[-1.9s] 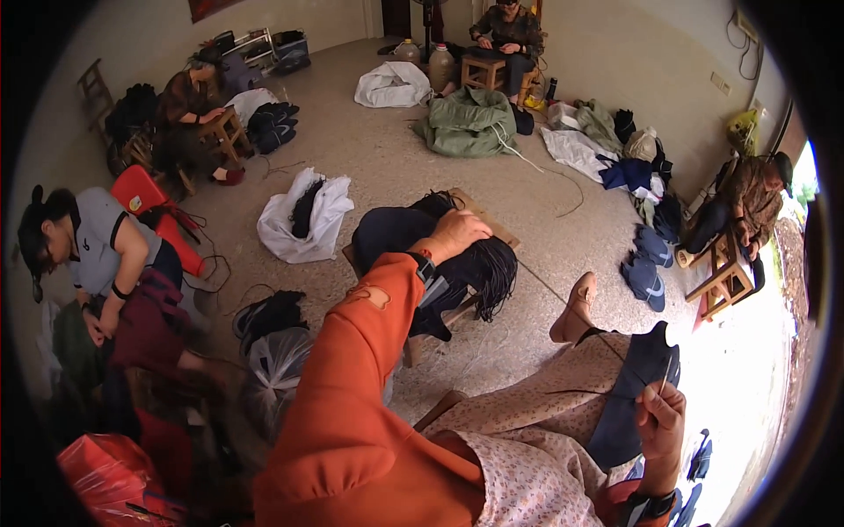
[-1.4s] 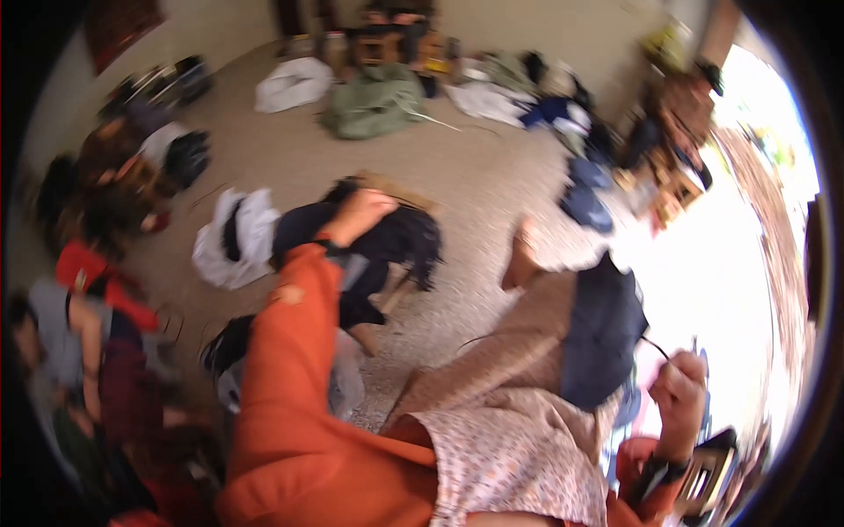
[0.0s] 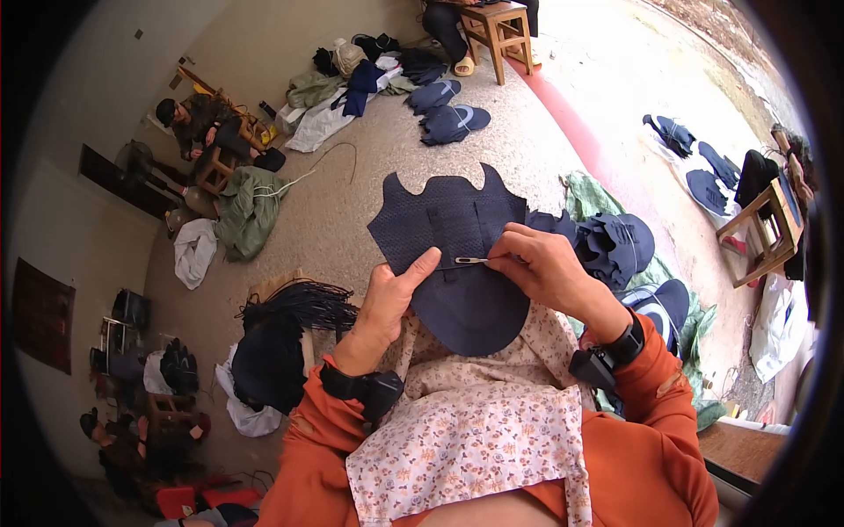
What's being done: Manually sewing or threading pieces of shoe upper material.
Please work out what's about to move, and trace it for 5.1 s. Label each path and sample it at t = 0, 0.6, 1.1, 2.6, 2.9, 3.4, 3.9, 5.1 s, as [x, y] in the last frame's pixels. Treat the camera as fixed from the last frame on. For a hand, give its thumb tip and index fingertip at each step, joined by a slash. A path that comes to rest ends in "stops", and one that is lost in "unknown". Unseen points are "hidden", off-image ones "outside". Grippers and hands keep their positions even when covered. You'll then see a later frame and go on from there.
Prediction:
navy fabric shoe upper: [455, 257] [447, 250] [446, 254] [447, 260] [448, 271] [455, 281] [448, 256] [450, 263]
metal threading needle: [472, 261] [441, 270] [434, 265] [437, 265] [436, 266] [426, 268] [427, 266] [589, 208]
black cord lace: [455, 270] [417, 287] [390, 298] [439, 285] [447, 276] [434, 273] hidden [534, 187]
left hand: [439, 260]/[439, 252] [456, 279]/[449, 250] [328, 321]/[334, 316] [413, 271]/[434, 246] [427, 270]/[430, 261] [423, 285]/[427, 258] [407, 234]/[420, 233] [386, 234]/[349, 208]
right hand: [498, 262]/[500, 257] [472, 268]/[473, 262] [461, 264]/[465, 257] [449, 270]/[456, 262] [450, 271]/[454, 266] [449, 268]/[456, 266] [451, 268]/[453, 260] [589, 212]/[588, 218]

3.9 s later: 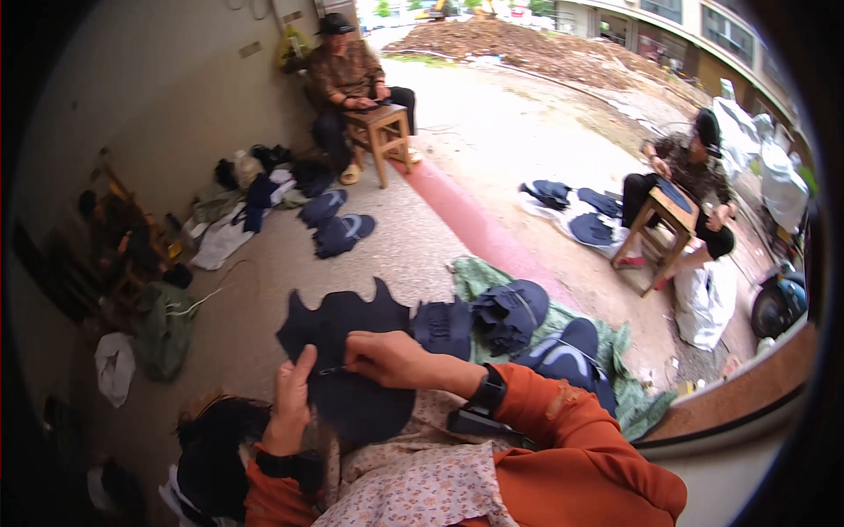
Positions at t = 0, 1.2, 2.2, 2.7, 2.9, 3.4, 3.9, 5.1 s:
navy fabric shoe upper: [346, 358] [346, 363] [346, 363] [359, 369] [365, 364] [355, 366] [405, 381] [371, 368]
metal threading needle: [332, 370] [461, 290] [452, 384] [417, 292] [422, 283] [396, 323] hidden [376, 360]
black cord lace: hidden [409, 286] [360, 318] [382, 293] [369, 290] [380, 276] hidden [346, 348]
left hand: [310, 346]/[321, 344] [292, 349]/[258, 329] [316, 326]/[324, 304] [402, 331]/[410, 329] [393, 321]/[394, 326] [381, 313]/[394, 297] [388, 361]/[399, 282] [363, 368]/[354, 355]
right hand: [353, 368]/[353, 362] [462, 294]/[462, 299] [460, 396]/[453, 379] [414, 301]/[409, 290] [416, 298]/[417, 292] [407, 329]/[404, 323] [415, 317]/[399, 312] [397, 360]/[393, 357]

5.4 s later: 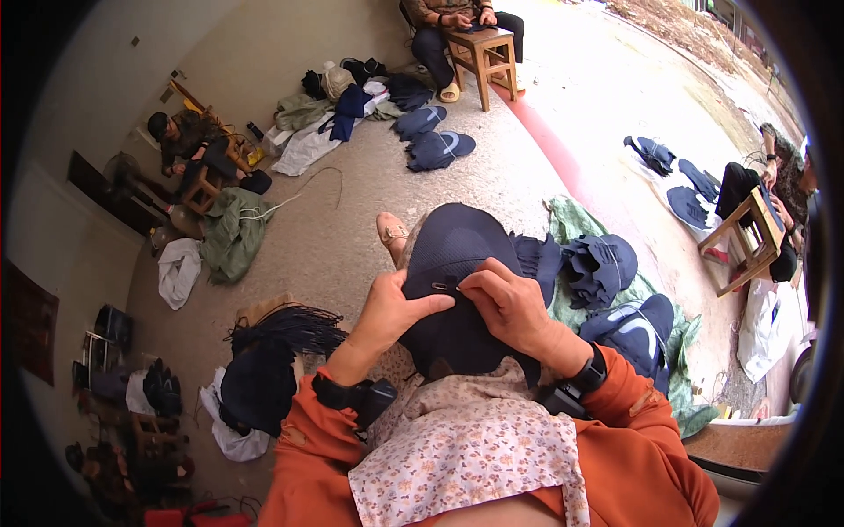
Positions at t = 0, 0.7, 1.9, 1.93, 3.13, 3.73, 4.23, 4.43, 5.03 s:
metal threading needle: [446, 287] [454, 282] [459, 281] [459, 280] [452, 280] [455, 280] [447, 278] [449, 281] [510, 315]
black cord lace: [446, 269] [400, 283] [473, 247] [476, 250] [470, 236] [472, 235] [473, 320] [476, 330] [462, 320]
left hand: [449, 297]/[443, 283] [369, 292]/[368, 286] [452, 251]/[459, 249] [450, 254]/[458, 252] [448, 269]/[450, 258] [451, 271]/[452, 261] [445, 287]/[442, 263] [434, 305]/[427, 275] [430, 241]/[420, 265]
right hand: [470, 293]/[469, 286] [472, 296]/[478, 282] [475, 287]/[471, 264] [475, 287]/[473, 267] [467, 286]/[469, 281] [467, 286]/[468, 281] [468, 286]/[468, 281] [470, 288]/[471, 283] [531, 332]/[533, 327]

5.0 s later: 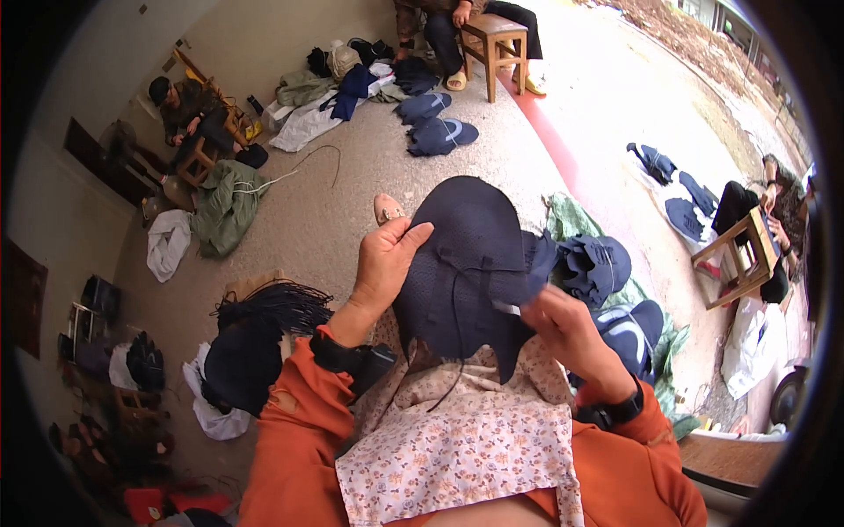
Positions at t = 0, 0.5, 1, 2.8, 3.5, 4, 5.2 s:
navy fabric shoe upper: [467, 270] [481, 300] [477, 285] [468, 298] [482, 305] [474, 309] [462, 304]
metal threading needle: [508, 308] [532, 207] [547, 270] [489, 160] [491, 125] [504, 133] [537, 176]
black cord lace: [458, 310] hidden hidden [486, 242] [496, 207] [511, 220] [494, 189]
left hand: [432, 226]/[419, 249] [497, 238]/[486, 235] [463, 264]/[459, 249] [436, 295]/[424, 239] [480, 269]/[468, 263] [495, 278]/[491, 260] [454, 204]/[472, 204]
right hand: [528, 328]/[530, 322] [569, 211]/[555, 195] [542, 288]/[537, 282] [489, 187]/[479, 186] [495, 146]/[477, 145] [509, 152]/[493, 162] [524, 201]/[523, 196]

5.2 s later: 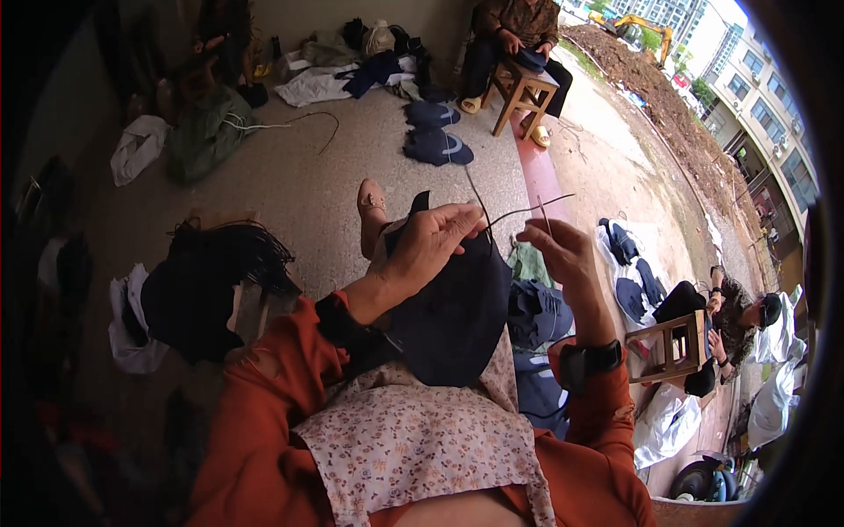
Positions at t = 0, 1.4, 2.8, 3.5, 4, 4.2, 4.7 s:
metal threading needle: [545, 217] [449, 301] hidden [555, 165] [574, 112] [579, 109] [624, 125]
black cord lace: [508, 215] hidden hidden [549, 221] [561, 206] [575, 208] [568, 194]
left hand: [476, 214]/[484, 219] [465, 327]/[467, 243] [474, 306]/[478, 291] [478, 302]/[474, 294] [480, 299]/[477, 294] [481, 303]/[477, 297] [490, 290]/[475, 285]
right hand: [528, 233]/[525, 230] [469, 301]/[467, 292] [479, 242]/[481, 254] [542, 184]/[530, 177] [561, 132]/[553, 155] [566, 127]/[576, 156] [634, 131]/[611, 135]

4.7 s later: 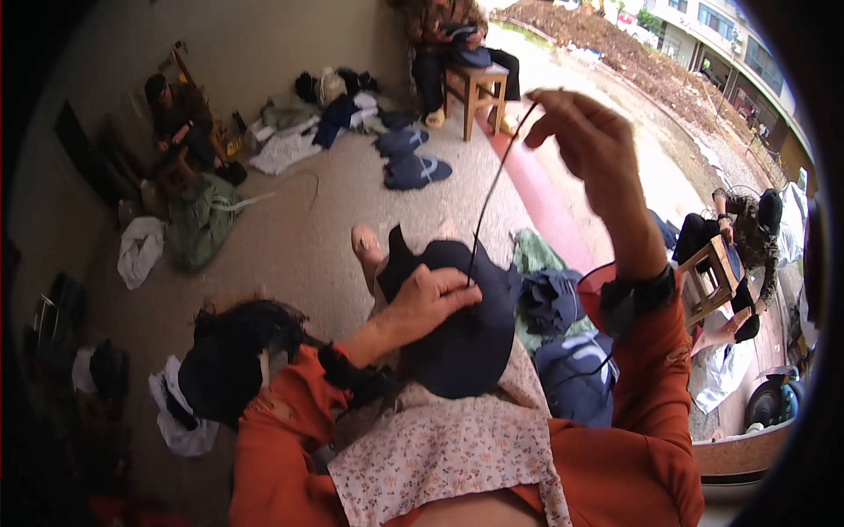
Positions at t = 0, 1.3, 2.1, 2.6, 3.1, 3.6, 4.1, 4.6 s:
navy fabric shoe upper: [456, 319] [452, 315] [446, 300] [453, 302] [445, 298] [448, 301] [439, 300] [439, 300]
metal threading needle: [538, 95] [514, 312] [511, 316] [467, 272] [456, 291] [432, 288] [425, 289] [423, 286]
black cord lace: [491, 191] [451, 283] [451, 283] [451, 283] [451, 283] [451, 283] [424, 299] [371, 312]
left hand: [478, 295]/[466, 295] [422, 320]/[393, 271] [424, 307]/[390, 243] [449, 308]/[438, 296] [449, 317]/[431, 264] [450, 321]/[434, 246] [390, 321]/[389, 306] [306, 332]/[304, 325]
right hand: [548, 96]/[531, 110] [520, 306]/[510, 322] [516, 308]/[516, 322] [488, 282]/[488, 276] [474, 297]/[473, 292] [453, 293]/[454, 290] [445, 293]/[449, 289] [443, 294]/[448, 289]

